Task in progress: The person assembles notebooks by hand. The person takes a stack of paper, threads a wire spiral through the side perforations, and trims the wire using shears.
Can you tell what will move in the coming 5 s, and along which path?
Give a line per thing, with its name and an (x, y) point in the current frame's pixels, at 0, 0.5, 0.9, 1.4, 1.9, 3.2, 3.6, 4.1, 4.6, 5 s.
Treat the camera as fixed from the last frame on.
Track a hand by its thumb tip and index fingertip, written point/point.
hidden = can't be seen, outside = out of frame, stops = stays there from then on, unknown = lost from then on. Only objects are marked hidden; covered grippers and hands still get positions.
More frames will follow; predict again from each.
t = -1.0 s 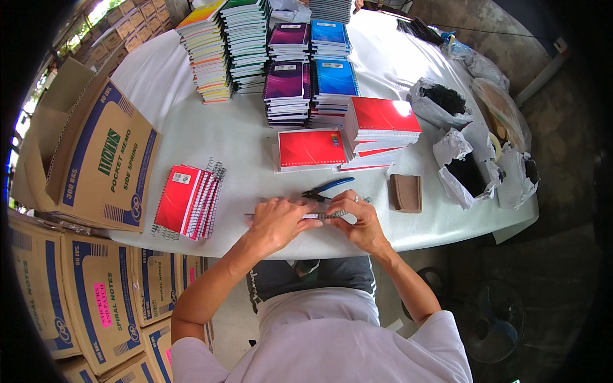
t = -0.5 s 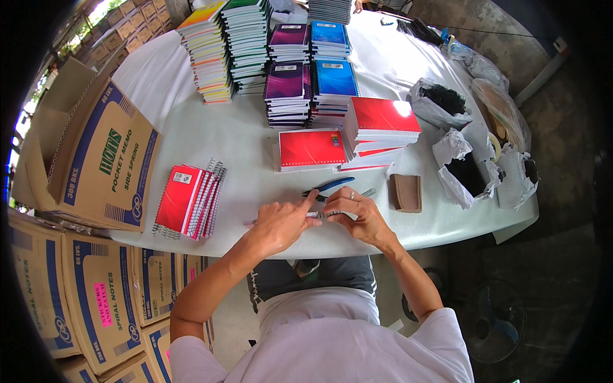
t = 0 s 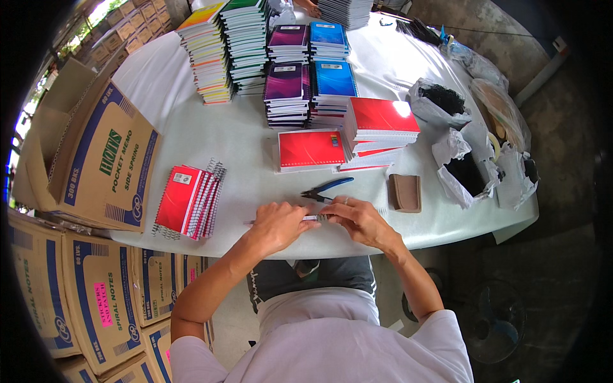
red pocket notebook: (285, 220) (283, 223) (288, 230) (291, 233) (290, 228) (294, 211) (305, 212) (307, 209) (277, 204) (266, 193)
wire spiral: (345, 215) (352, 220) (347, 237) (340, 247) (341, 239) (322, 213) (314, 207) (306, 200) (277, 196) (277, 194)
brown pad: (404, 192) (404, 192) (404, 192) (323, 229) (314, 220) (294, 196) (300, 198) (342, 184) (392, 188) (392, 188)
blue-handled wire shears: (323, 191) (323, 191) (323, 191) (323, 191) (323, 191) (323, 191) (323, 191) (323, 191) (323, 191) (290, 228)
left hand: (317, 226)/(308, 211) (313, 226)/(312, 211) (318, 250)/(330, 230) (300, 245)/(306, 192) (304, 238)/(305, 179) (296, 215)/(277, 158) (295, 210)/(263, 157) (292, 213)/(290, 187) (272, 220)/(261, 191) (267, 218)/(261, 183)
right hand: (331, 222)/(322, 211) (327, 229)/(326, 218) (406, 220)/(389, 191) (339, 244)/(318, 227) (333, 235)/(313, 216) (314, 205)/(299, 194) (311, 203)/(296, 194) (347, 203)/(346, 179) (332, 197)/(325, 179) (302, 241)/(286, 223)

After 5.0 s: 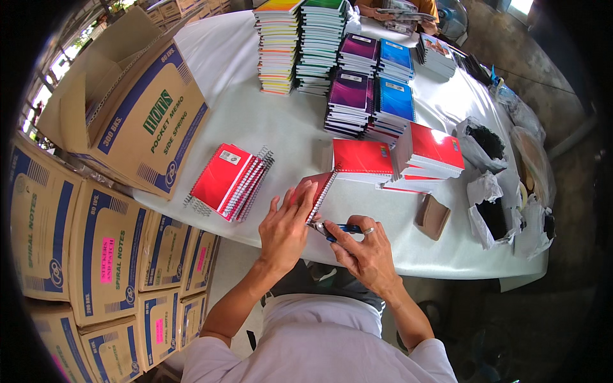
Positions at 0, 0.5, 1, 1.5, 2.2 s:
red pocket notebook: (313, 192) (249, 160) (216, 177) stops
wire spiral: (323, 195) (259, 174) (234, 182) stops
blue-handled wire shears: (333, 231) (359, 209) (371, 218) stops
short stack of unbound red notebooks: (362, 158) (362, 158) (362, 158) (353, 162) (338, 163)
left hand: (306, 216)/(312, 182) (248, 193)/(255, 156) (314, 212)/(311, 185) (319, 164)/(334, 169) (349, 154)/(356, 149)
right hand: (337, 246)/(328, 226) (364, 217)/(360, 202) (377, 156)/(365, 136) (334, 130)/(354, 144) (338, 185)/(328, 187)

